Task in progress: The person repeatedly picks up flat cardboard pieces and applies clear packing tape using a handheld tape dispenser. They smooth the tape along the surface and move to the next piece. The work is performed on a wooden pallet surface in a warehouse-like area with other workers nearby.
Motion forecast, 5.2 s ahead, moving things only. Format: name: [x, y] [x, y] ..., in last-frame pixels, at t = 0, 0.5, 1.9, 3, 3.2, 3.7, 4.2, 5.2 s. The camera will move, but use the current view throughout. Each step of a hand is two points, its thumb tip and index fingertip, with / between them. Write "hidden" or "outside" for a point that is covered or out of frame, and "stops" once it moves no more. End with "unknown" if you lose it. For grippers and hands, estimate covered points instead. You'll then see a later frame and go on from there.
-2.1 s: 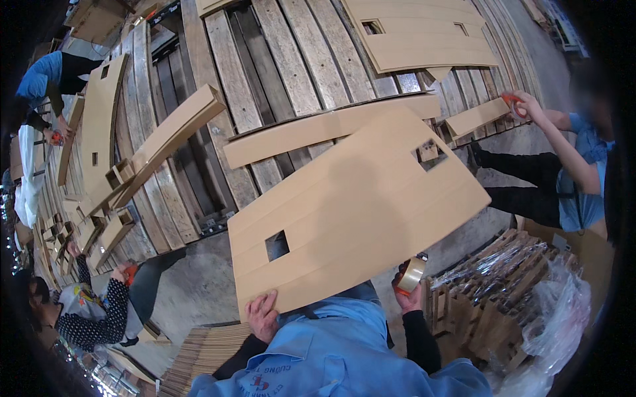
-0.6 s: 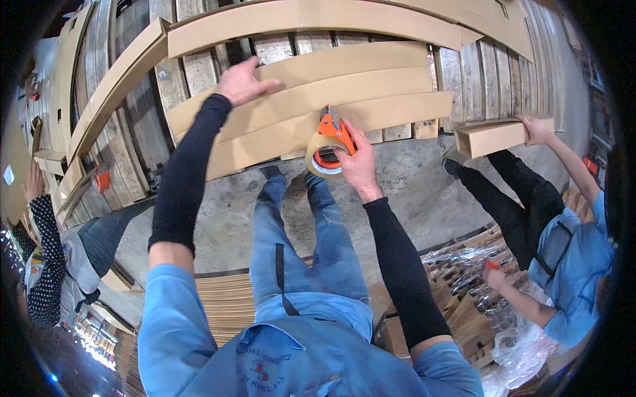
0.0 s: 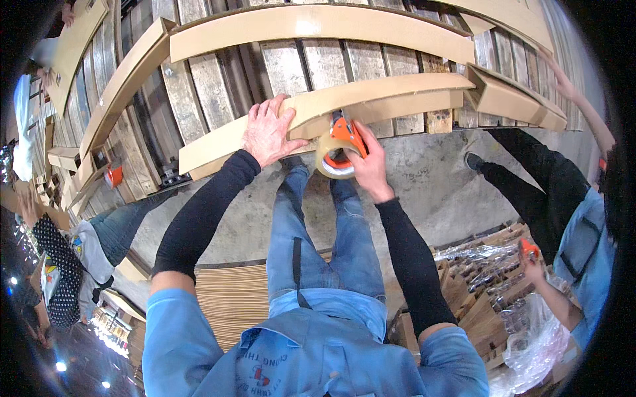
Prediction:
orange tape dispenser with clear tape: [340, 148] [363, 100] [345, 132] [345, 130] [360, 145] [360, 127] [360, 136] [473, 195]
creased cardboard piece with two cutouts: [318, 109] [322, 122] [323, 112] [327, 110] [329, 105] [328, 108] [329, 103] [160, 44]
left hand: [303, 140]/[289, 113] [305, 151]/[298, 139] [322, 126]/[325, 109] [325, 134]/[319, 107] [328, 129]/[323, 107] [331, 130]/[327, 101] [356, 118]/[346, 95] [201, 41]/[185, 12]
right hand: [351, 151]/[357, 123] [369, 110]/[383, 84] [346, 152]/[346, 129] [350, 155]/[345, 129] [364, 168]/[359, 146] [364, 154]/[359, 130] [362, 154]/[361, 138] [479, 203]/[474, 190]

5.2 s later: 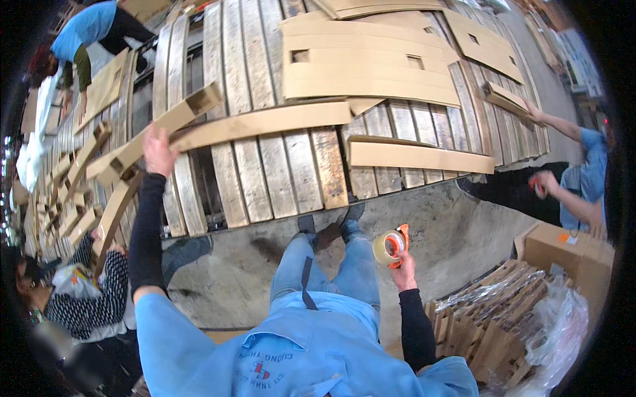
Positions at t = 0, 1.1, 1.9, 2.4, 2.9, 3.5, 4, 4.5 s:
orange tape dispenser with clear tape: [392, 246] [470, 123] [471, 129] [450, 242] [426, 210] [420, 189] [427, 193] [439, 138]
creased cardboard piece with two cutouts: [156, 134] [151, 80] stops
creased cardboard piece with two cutouts: [368, 62] [396, 58] [417, 9] [431, 184] [416, 176] [426, 177] [427, 171] [418, 155]
left hand: [179, 148]/[169, 128] [381, 96]/[382, 88] [377, 1]/outside [426, 227]/[423, 223] [409, 198]/[400, 187] [408, 185]/[397, 178] [402, 207]/[399, 194] [401, 173]/[403, 162]
right hand: [397, 252]/[394, 242] [470, 127]/[468, 123] [470, 134]/[469, 129] [451, 242]/[451, 234] [429, 215]/[432, 207] [419, 188]/[425, 186] [427, 193]/[422, 187] [438, 139]/[442, 131]

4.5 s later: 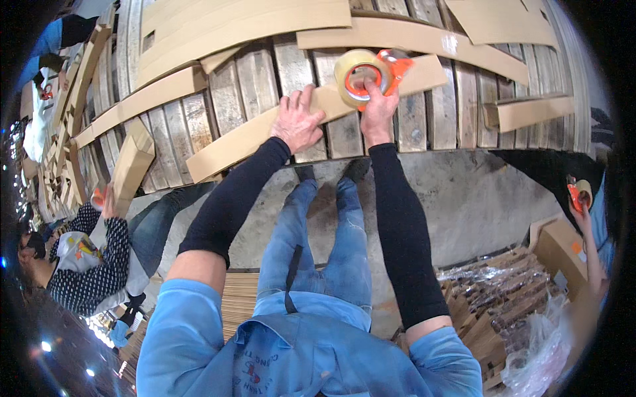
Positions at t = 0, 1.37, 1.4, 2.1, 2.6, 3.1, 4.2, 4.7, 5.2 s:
orange tape dispenser with clear tape: [370, 76] [361, 141] [361, 139] [348, 121] [373, 129] [387, 162] [463, 212] [481, 166] [523, 79]
creased cardboard piece with two cutouts: [316, 109] [316, 114] [317, 112] [325, 117] [340, 124] [349, 121] [290, 98] [306, 88] [306, 88]
creased cardboard piece with two cutouts: [502, 20] [502, 20] [502, 20] [502, 20] [502, 20] [502, 20] [502, 20] outside hidden
left hand: [315, 131]/[317, 114] [330, 123]/[340, 109] [330, 122]/[344, 106] [328, 135]/[325, 114] [343, 123]/[335, 110] [347, 140]/[342, 116] [309, 116]/[290, 86] [435, 13]/outside outside
right hand: [367, 78]/[379, 65] [360, 160]/[361, 142] [359, 157]/[361, 139] [349, 143]/[348, 123] [374, 151]/[370, 133] [384, 178]/[381, 160] [466, 219]/[466, 211] [484, 174]/[476, 158] [524, 85]/[519, 73]

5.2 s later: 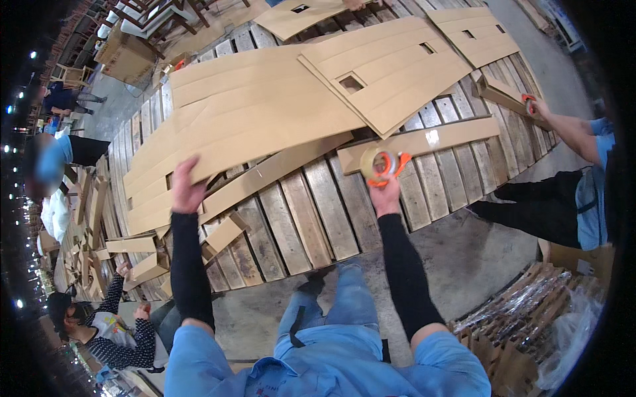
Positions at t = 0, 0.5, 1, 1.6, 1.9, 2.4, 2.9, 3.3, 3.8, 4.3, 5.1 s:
orange tape dispenser with clear tape: [383, 166] [378, 227] [434, 264] [381, 259] [394, 260] [386, 250] [371, 232] [385, 237] [402, 244] [388, 218] [386, 228]
creased cardboard piece with two cutouts: [260, 114] [235, 289] [316, 276] [342, 281] [359, 273] [345, 234] [338, 221] [347, 233] [353, 234] [359, 231] [357, 239]
left hand: [192, 161]/[195, 154] [197, 382]/[191, 361] [277, 349]/[285, 347] [302, 340]/[280, 328] [358, 306]/[360, 293] [344, 258]/[335, 259] [343, 242]/[321, 225] [341, 248]/[340, 241] [355, 255]/[353, 248] [369, 237]/[366, 234] [370, 237]/[367, 233]
right hand: [381, 174]/[379, 160] [382, 232]/[373, 218] [434, 270]/[419, 259] [379, 264]/[379, 258] [390, 266]/[392, 258] [386, 255]/[387, 244] [369, 235]/[373, 230] [381, 242]/[382, 233] [398, 250]/[401, 243] [390, 225]/[394, 209] [391, 236]/[390, 227]

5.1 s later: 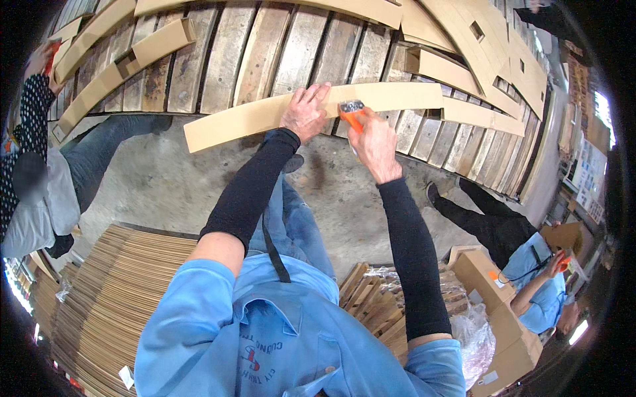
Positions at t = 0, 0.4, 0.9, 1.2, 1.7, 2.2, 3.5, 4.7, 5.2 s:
orange tape dispenser with clear tape: [353, 116] [359, 127] [358, 108] [357, 96] [368, 141] [368, 123] [401, 212] [406, 238] [414, 226]
creased cardboard piece with two cutouts: [313, 106] [316, 102] [321, 102] [328, 102] [335, 100] [342, 109] [351, 92] outside hidden
creased cardboard piece with two cutouts: [462, 35] [462, 35] [462, 35] [462, 35] [462, 35] [462, 35] [462, 35] [491, 16] [565, 64]
left hand: [321, 121]/[320, 114] [333, 111]/[350, 102] [331, 106]/[333, 79] [327, 121]/[328, 99] [333, 114]/[330, 94] [341, 116]/[331, 101] [327, 120]/[327, 94] [438, 36]/[443, 28] [503, 29]/[506, 31]
right hand: [353, 129]/[358, 118] [353, 142]/[359, 127] [355, 124]/[360, 108] [355, 107]/[361, 99] [362, 160]/[368, 144] [363, 141]/[368, 126] [402, 215]/[407, 206] [408, 245]/[410, 239] [418, 232]/[418, 228]

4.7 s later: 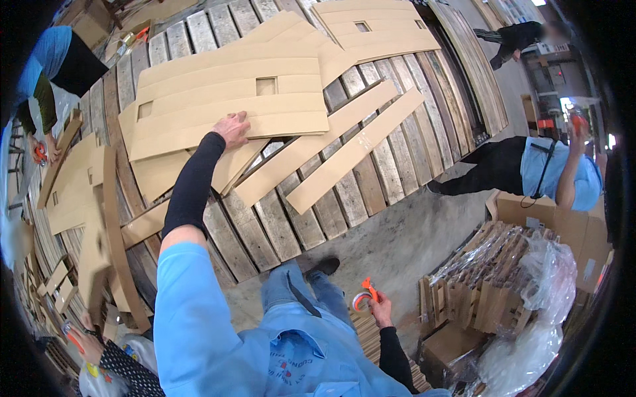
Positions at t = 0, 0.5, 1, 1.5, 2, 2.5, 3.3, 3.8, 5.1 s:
orange tape dispenser with clear tape: [365, 296] [367, 282] [406, 254] [422, 233] [435, 218] [410, 214] [411, 206] [437, 194] [435, 173]
creased cardboard piece with two cutouts: [229, 102] [284, 64] [527, 241] [424, 232] [428, 205] [394, 196] [403, 197] [400, 200] [412, 190]
left hand: [244, 143]/[245, 128] [246, 98]/[250, 93] [379, 262]/[395, 257] [395, 247]/[399, 239] [407, 215]/[400, 212] [388, 214]/[379, 213] [397, 214]/[386, 198] [398, 214]/[397, 206] [396, 194]/[393, 184]
right hand: [369, 301]/[372, 292] [370, 286]/[374, 278] [412, 259]/[400, 244] [421, 233]/[414, 225] [435, 221]/[429, 212] [413, 217]/[413, 204] [414, 207]/[412, 196] [440, 198]/[436, 186] [437, 176]/[434, 166]

